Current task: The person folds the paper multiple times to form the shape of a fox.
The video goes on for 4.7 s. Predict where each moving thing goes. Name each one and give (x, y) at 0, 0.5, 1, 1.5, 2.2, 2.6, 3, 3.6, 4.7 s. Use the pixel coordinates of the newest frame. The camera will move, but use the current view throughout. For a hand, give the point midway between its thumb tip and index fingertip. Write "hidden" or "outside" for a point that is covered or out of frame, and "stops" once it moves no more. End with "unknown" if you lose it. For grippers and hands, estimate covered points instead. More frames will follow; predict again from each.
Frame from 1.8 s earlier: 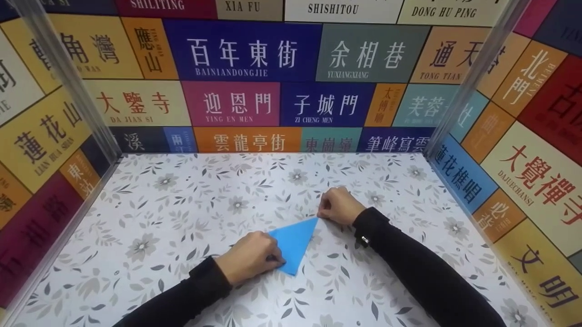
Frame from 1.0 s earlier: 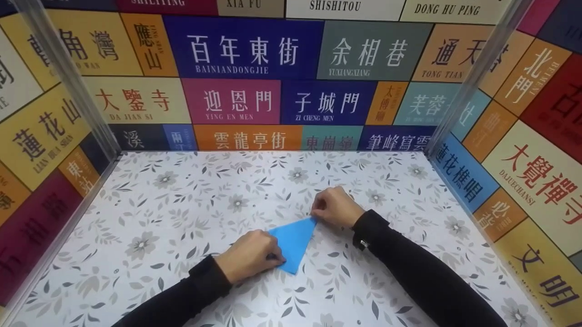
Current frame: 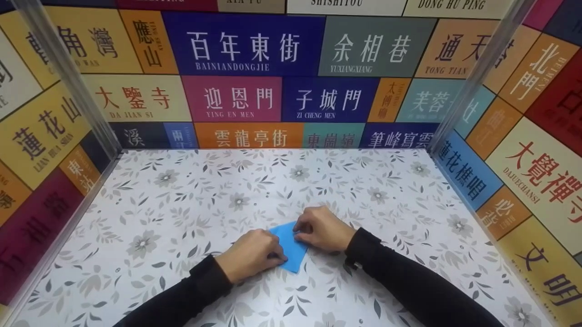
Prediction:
left hand: (290, 256) (290, 257) (290, 257) (288, 249) (289, 217) (290, 217) (289, 217) (284, 218) (269, 221)

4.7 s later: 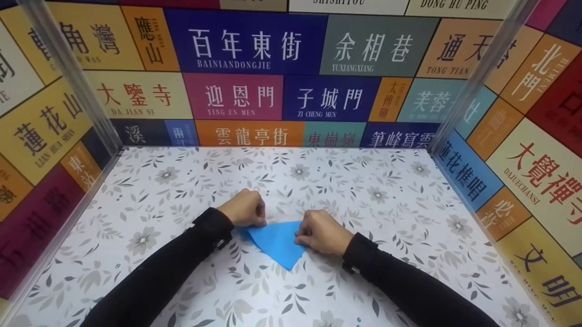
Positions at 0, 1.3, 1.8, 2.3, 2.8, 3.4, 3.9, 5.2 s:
left hand: (269, 219) (236, 221) (236, 221) (236, 222) (238, 221) (255, 217) (275, 219) (282, 212)
right hand: (301, 236) (301, 236) (301, 236) (302, 235) (301, 235) (302, 235) (301, 235) (307, 216)

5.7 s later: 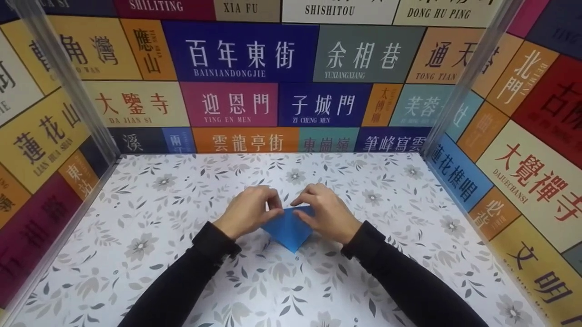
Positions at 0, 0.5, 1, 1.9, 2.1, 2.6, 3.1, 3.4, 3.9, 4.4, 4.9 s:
blue origami paper: (290, 225) (287, 208) (286, 208) (278, 211) (276, 211) (274, 212) (269, 210) (264, 209) (254, 205) (256, 204) (267, 204)
left hand: (287, 207) (286, 196) (288, 196) (281, 198) (276, 199) (272, 200) (268, 198) (259, 197) (247, 195) (250, 194) (262, 193)
right hand: (300, 206) (297, 197) (294, 197) (297, 200) (301, 199) (304, 199) (306, 199) (312, 198) (323, 194) (318, 185) (306, 186)

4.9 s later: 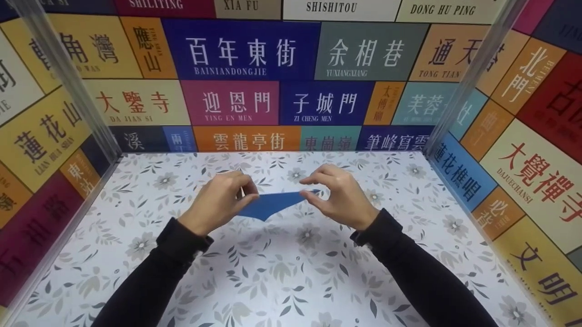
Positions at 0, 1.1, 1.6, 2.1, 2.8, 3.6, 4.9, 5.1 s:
blue origami paper: (267, 203) (279, 209) (281, 209) (281, 214) (282, 215) (282, 213) (302, 206) (300, 207)
left hand: (262, 193) (277, 197) (283, 197) (288, 198) (281, 202) (272, 201) (240, 197) (244, 194)
right hand: (306, 186) (294, 197) (296, 197) (295, 199) (297, 201) (298, 201) (324, 195) (321, 196)

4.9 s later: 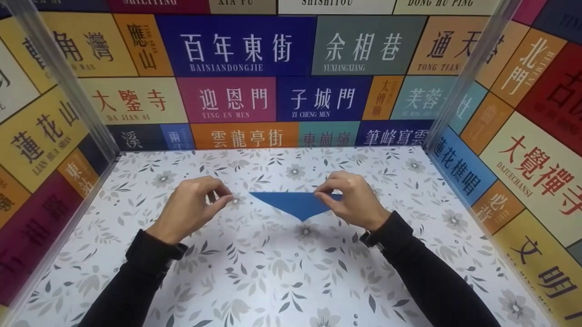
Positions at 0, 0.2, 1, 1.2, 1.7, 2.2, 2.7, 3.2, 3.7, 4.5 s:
blue origami paper: (300, 203) (298, 204) (288, 216) (283, 221) (279, 229) (280, 229) (283, 239) (286, 243) stops
left hand: (237, 194) (241, 191) (255, 197) (258, 201) (261, 211) (258, 213) (257, 221) (257, 225) (256, 228) (262, 228)
right hand: (322, 191) (319, 192) (307, 201) (302, 204) (298, 210) (310, 204) (315, 214) (317, 220) stops

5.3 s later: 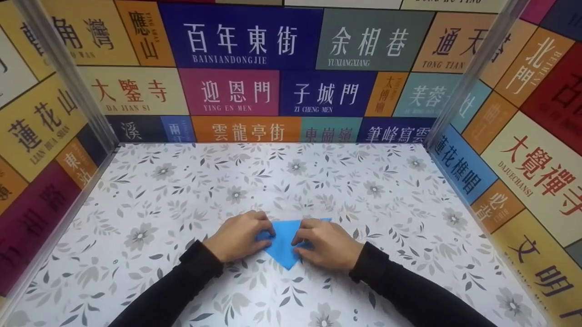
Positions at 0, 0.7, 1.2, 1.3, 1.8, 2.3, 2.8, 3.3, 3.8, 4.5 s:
right hand: (300, 244) (295, 261) (293, 259) (293, 258) (294, 260) (294, 261) (294, 253) (293, 247) (290, 242) (291, 234)

